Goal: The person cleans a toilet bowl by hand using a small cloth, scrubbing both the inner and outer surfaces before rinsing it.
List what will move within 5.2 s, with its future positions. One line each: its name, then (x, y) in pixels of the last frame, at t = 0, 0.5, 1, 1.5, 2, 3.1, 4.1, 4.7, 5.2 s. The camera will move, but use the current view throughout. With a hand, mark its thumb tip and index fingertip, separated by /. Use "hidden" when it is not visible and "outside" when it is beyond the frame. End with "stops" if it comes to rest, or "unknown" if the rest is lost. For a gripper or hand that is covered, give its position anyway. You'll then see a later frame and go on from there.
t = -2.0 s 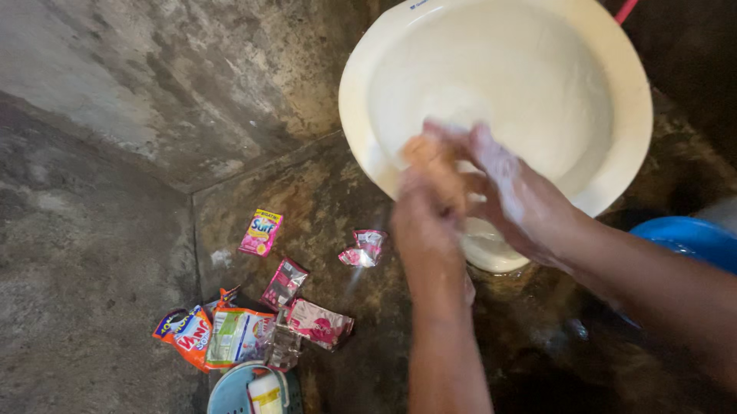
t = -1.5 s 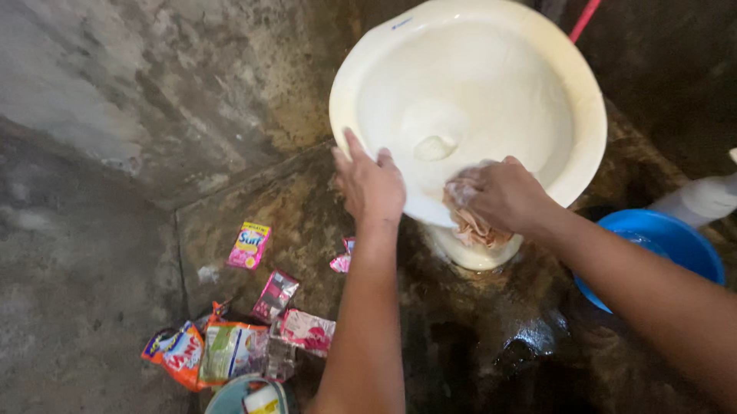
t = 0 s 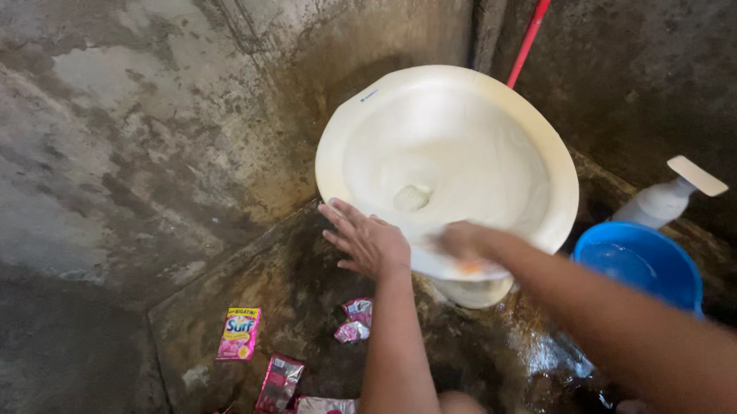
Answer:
small orange cloth: (465, 260) (505, 175) (510, 186) (530, 163) (460, 81) (353, 111) (488, 138) (463, 131) (445, 118)
left hand: (373, 217)/(331, 199) (360, 213)/(321, 193) (355, 213)/(316, 192) (353, 209)/(314, 181) (353, 210)/(312, 183) (347, 205)/(308, 178) (352, 199)/(314, 172) stops
right hand: (448, 238)/(465, 245) (514, 205)/(506, 197) (527, 206)/(510, 200) (537, 199)/(519, 165) (455, 92)/(462, 82) (349, 143)/(340, 119) (508, 160)/(473, 143) (482, 153)/(446, 132) (472, 122)/(429, 125)

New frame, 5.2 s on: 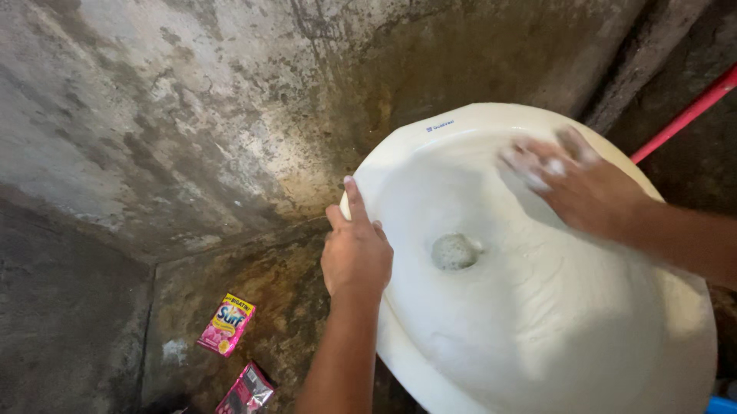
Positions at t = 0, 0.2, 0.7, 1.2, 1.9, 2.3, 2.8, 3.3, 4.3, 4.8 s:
small orange cloth: (534, 164) (503, 180) (546, 257) (509, 236) (541, 227) (494, 360) (438, 287) (520, 254) (403, 279) (412, 188)
left hand: (375, 227)/(342, 181) (377, 225)/(343, 180) (376, 221)/(343, 174) (375, 222)/(342, 174) (376, 218)/(341, 173) (375, 217)/(341, 172) (377, 217)/(344, 171) (377, 213)/(344, 166) (377, 213)/(348, 163) (379, 213)/(350, 164)
right hand: (569, 183)/(509, 166) (522, 197)/(476, 176) (587, 277)/(542, 255) (515, 259)/(506, 249) (541, 261)/(545, 245) (538, 408)/(504, 363) (440, 313)/(441, 295) (516, 278)/(516, 272) (416, 279)/(422, 282) (415, 183)/(430, 181)

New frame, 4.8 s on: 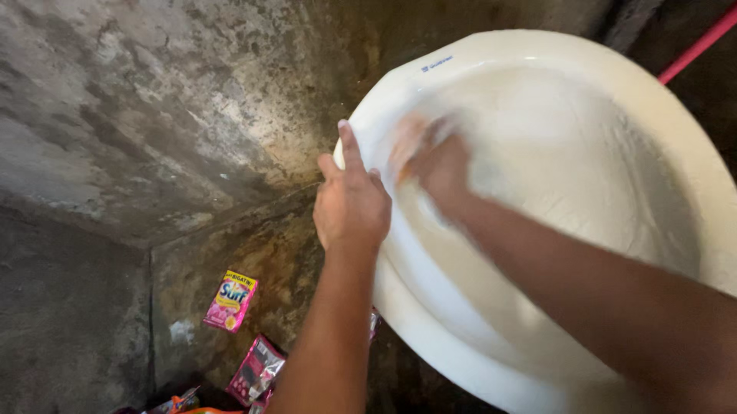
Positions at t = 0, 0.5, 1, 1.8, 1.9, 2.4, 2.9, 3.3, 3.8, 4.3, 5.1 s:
small orange cloth: (410, 147) (419, 135) (412, 213) (427, 250) (478, 275) (483, 142) (532, 193) (513, 212) (423, 183) (407, 201) (399, 205)
left hand: (375, 176)/(339, 124) (376, 174)/(344, 126) (377, 170)/(345, 122) (376, 170)/(345, 121) (377, 169)/(345, 121) (379, 168)/(350, 119) (378, 166)/(347, 119) (379, 166)/(348, 121) (378, 169)/(348, 120) (378, 165)/(348, 118) (371, 152)/(350, 115)
right hand: (412, 142)/(428, 138) (434, 131)/(442, 132) (417, 212)/(421, 210) (439, 251)/(442, 260) (481, 276)/(480, 261) (500, 178)/(487, 165) (539, 207)/(530, 184) (513, 226)/(513, 208) (433, 162)/(438, 170) (407, 210)/(411, 206) (392, 214)/(403, 194)

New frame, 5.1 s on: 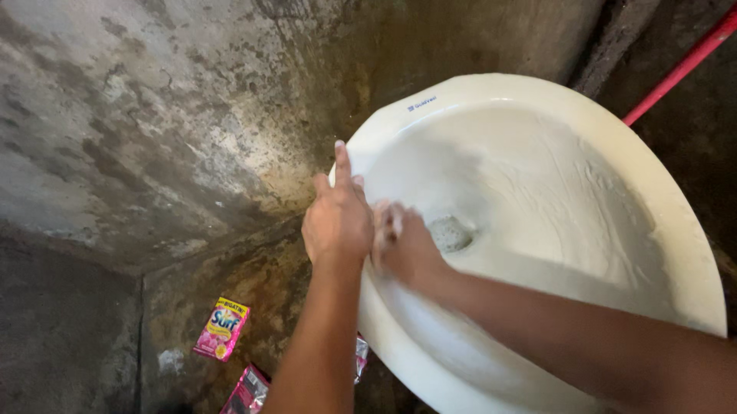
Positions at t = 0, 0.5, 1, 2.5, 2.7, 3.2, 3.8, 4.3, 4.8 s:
small orange cloth: (386, 228) (370, 212) (452, 355) (572, 258) (536, 240) (591, 362) (617, 144) (466, 86) (467, 87)
left hand: (356, 179)/(336, 144) (341, 168)/(327, 144) (328, 209)/(315, 192) (395, 238)/(342, 204) (397, 237)/(344, 203) (427, 266)/(381, 227) (375, 249)/(332, 198) (359, 216)/(321, 171) (359, 210)/(322, 165)
right hand: (378, 237)/(389, 217) (362, 250)/(357, 248) (470, 387)/(463, 355) (598, 286)/(587, 272) (534, 280)/(519, 262) (587, 388)/(558, 353) (613, 180)/(598, 117) (448, 107)/(448, 81) (455, 121)/(450, 76)

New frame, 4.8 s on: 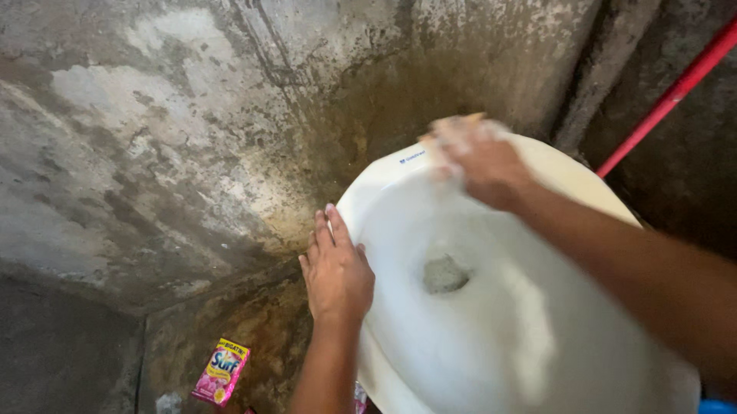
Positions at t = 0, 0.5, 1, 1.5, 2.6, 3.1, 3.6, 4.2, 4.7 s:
small orange cloth: (454, 138) (614, 208) (666, 308) (502, 406) (622, 396) outside outside (606, 330) hidden
left hand: (359, 247)/(326, 207) (363, 240)/(330, 200) (352, 255)/(335, 204) (398, 291)/(378, 249) (643, 355)/(642, 330) outside (717, 382)/(666, 290) (694, 355)/(628, 286) outside/(657, 315)
right hand: (444, 167)/(439, 128) (599, 243)/(620, 190) (614, 349)/(621, 295) outside/(490, 392) (705, 379)/(633, 347) outside outside (655, 325)/(610, 301) (548, 325)/(526, 316)

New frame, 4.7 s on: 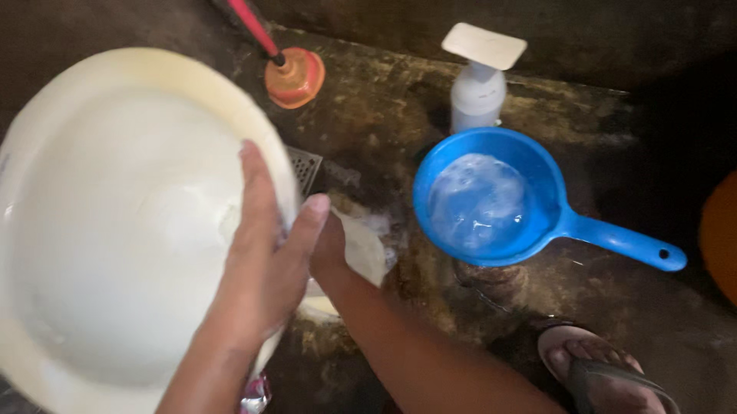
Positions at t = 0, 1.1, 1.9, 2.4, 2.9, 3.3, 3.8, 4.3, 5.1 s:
small orange cloth: hidden hidden (293, 166) (246, 110) (181, 82) (199, 145) (175, 82) (248, 78) hidden
left hand: (320, 200)/(246, 151) (300, 195)/(243, 148) (292, 219)/(237, 165) (273, 218)/(238, 174) (267, 288)/(247, 251) (201, 343)/(206, 320) (303, 258)/(253, 205) (275, 118)/(200, 79) (233, 74)/(172, 51)
right hand: (299, 208)/(292, 214) (284, 209)/(281, 213) (291, 154)/(266, 166) (236, 127)/(253, 105) (140, 79)/(183, 60) (191, 192)/(178, 158) (177, 97)/(153, 37) (237, 52)/(229, 46) (254, 148)/(250, 144)

